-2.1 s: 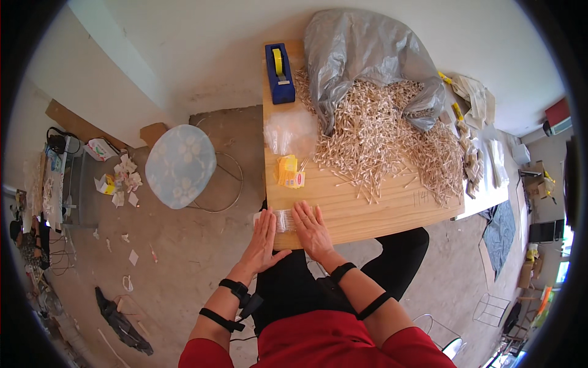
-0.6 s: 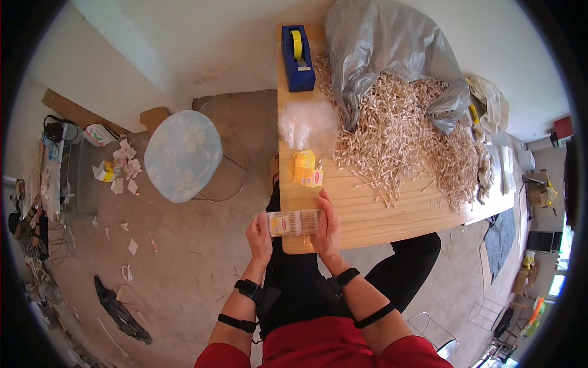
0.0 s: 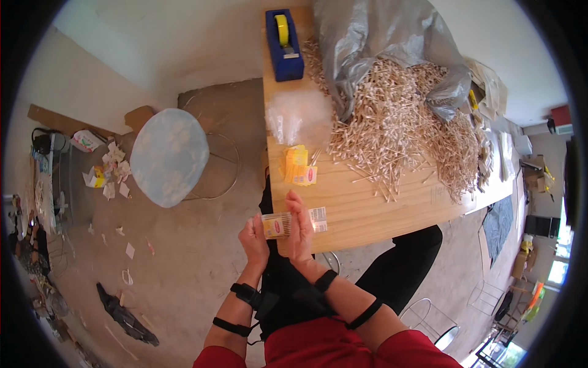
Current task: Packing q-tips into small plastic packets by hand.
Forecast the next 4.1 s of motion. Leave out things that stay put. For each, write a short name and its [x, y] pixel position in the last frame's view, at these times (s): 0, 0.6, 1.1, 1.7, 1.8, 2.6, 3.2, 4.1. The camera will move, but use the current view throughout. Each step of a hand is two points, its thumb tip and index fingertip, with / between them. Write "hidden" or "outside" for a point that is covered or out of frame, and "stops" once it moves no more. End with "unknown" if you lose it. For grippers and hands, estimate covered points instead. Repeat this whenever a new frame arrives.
small clear packet with yellow label: [274, 225] [258, 227] stops
left hand: [257, 215]/[260, 227] [252, 242]/[246, 233] [338, 241]/[342, 230] [347, 232]/[349, 216] [347, 232]/[349, 217] [343, 233]/[345, 215] [347, 233]/[350, 216] [347, 232]/[350, 211]
right hand: [293, 213]/[287, 203] [364, 189]/[371, 188] [362, 211]/[365, 211] [370, 206]/[374, 204] [363, 213]/[367, 211] [344, 194]/[345, 191] [360, 202]/[362, 197] [363, 209]/[365, 208]

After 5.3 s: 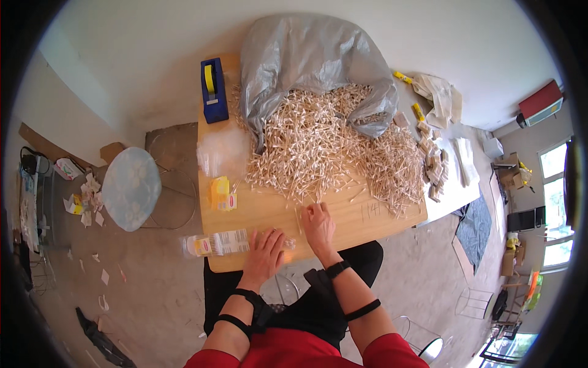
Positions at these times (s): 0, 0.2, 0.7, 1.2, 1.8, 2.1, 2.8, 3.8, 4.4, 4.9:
left hand: [281, 255]/[282, 236] [283, 255]/[283, 236] [283, 253]/[284, 233] [283, 255]/[283, 235] [282, 254]/[283, 235] [282, 254]/[283, 234] [281, 255]/[283, 234] [275, 268]/[280, 236] [274, 267]/[278, 232] [276, 249]/[273, 217]
right hand: [305, 210]/[309, 211] [309, 214]/[313, 216] [293, 231]/[294, 232] [304, 224]/[309, 226] [296, 229]/[301, 227] [295, 229]/[300, 227] [290, 227]/[292, 225] [291, 263]/[296, 244] [280, 272]/[291, 249] [289, 256]/[304, 233]

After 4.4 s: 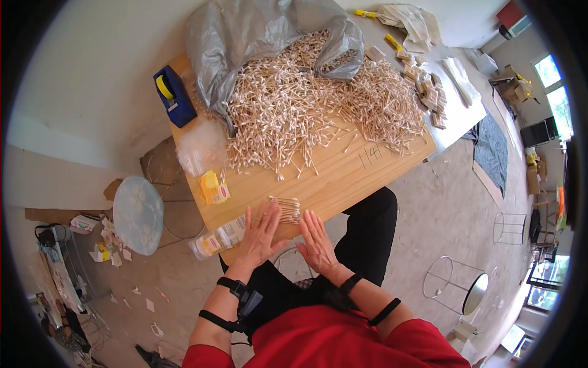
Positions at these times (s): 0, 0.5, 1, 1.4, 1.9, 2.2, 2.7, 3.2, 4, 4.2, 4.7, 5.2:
bunch of cotton swabs: [287, 210] [286, 210] [280, 211] [285, 211] [285, 207] [282, 207] [270, 217] [246, 224] stops
left hand: [287, 242]/[279, 207] [284, 224]/[269, 193] [269, 214]/[253, 188] [287, 226]/[270, 191] [275, 204]/[262, 187] [275, 202]/[264, 186] [265, 213]/[256, 197] [243, 233]/[224, 216] [271, 258]/[243, 235] [276, 263]/[252, 240] [270, 255]/[248, 225] [263, 251]/[244, 220]
right hand: [296, 246]/[298, 220] [299, 227]/[305, 200] [292, 206]/[282, 184] [304, 208]/[301, 193] [300, 201]/[295, 187] [294, 199]/[288, 188] [278, 205]/[271, 196] [275, 220]/[266, 205] [256, 235]/[247, 210] [255, 233]/[245, 210] [256, 231]/[248, 209] [257, 228]/[247, 209]

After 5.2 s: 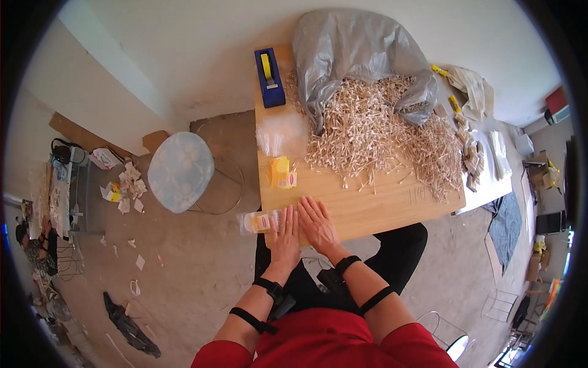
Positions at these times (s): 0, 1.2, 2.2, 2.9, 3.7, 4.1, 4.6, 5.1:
bunch of cotton swabs: [291, 218] [284, 220] [294, 219] [290, 220] [288, 221] [290, 219] [286, 221] [269, 222]
left hand: [297, 247]/[294, 212] [287, 253]/[265, 212] [287, 250]/[265, 213] [243, 224]/[238, 218] [241, 223]/[246, 218] [241, 221]/[248, 218] [249, 218]/[257, 226] [249, 219]/[254, 227]
right hand: [302, 224]/[300, 204] [293, 228]/[291, 207] [311, 220]/[314, 202] [296, 225]/[303, 211] [295, 235]/[294, 207] [299, 219]/[300, 203] [301, 209]/[294, 201] [279, 214]/[271, 207]

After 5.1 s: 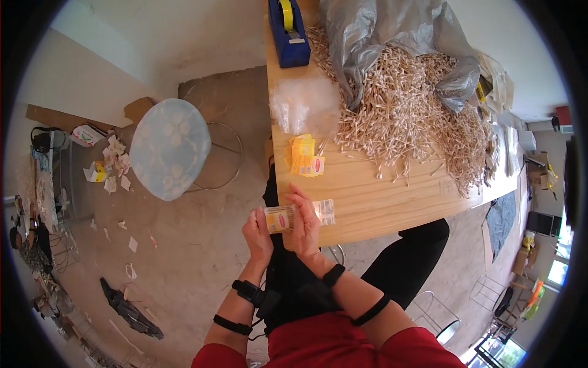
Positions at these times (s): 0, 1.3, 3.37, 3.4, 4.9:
small clear packet with yellow label: [277, 220] [275, 217] [268, 210] stops
left hand: [260, 209]/[265, 217] [286, 213]/[287, 210] [272, 215]/[280, 211] [273, 215]/[280, 210] [261, 210]/[274, 205]
right hand: [300, 207]/[289, 198] [296, 206]/[291, 190] [299, 228]/[295, 214] [298, 228]/[295, 213] [301, 218]/[300, 202]

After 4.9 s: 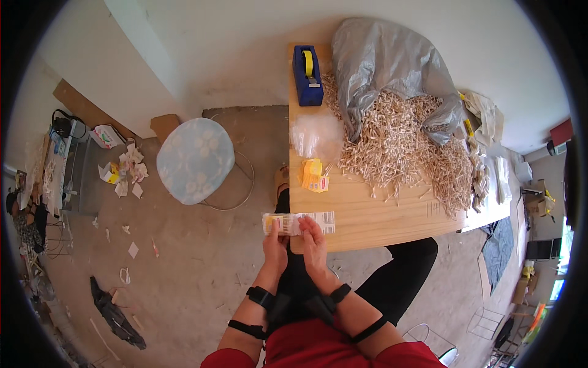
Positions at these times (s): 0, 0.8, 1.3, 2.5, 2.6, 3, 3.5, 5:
small clear packet with yellow label: [277, 224] [276, 223] [275, 224] [276, 224] [274, 224] [251, 227] [297, 228] hidden
left hand: [272, 220]/[282, 219] [274, 217]/[281, 210] [275, 217]/[280, 210] [271, 215]/[276, 207] [270, 214]/[273, 206] [241, 218]/[247, 212] [279, 222]/[291, 206] [350, 213]/[351, 209]
right hand: [305, 229]/[305, 216] [297, 234]/[299, 218] [303, 225]/[295, 219] [325, 222]/[316, 219] [339, 227]/[330, 223] [352, 255]/[343, 251] [309, 243]/[317, 229] [356, 217]/[354, 210]

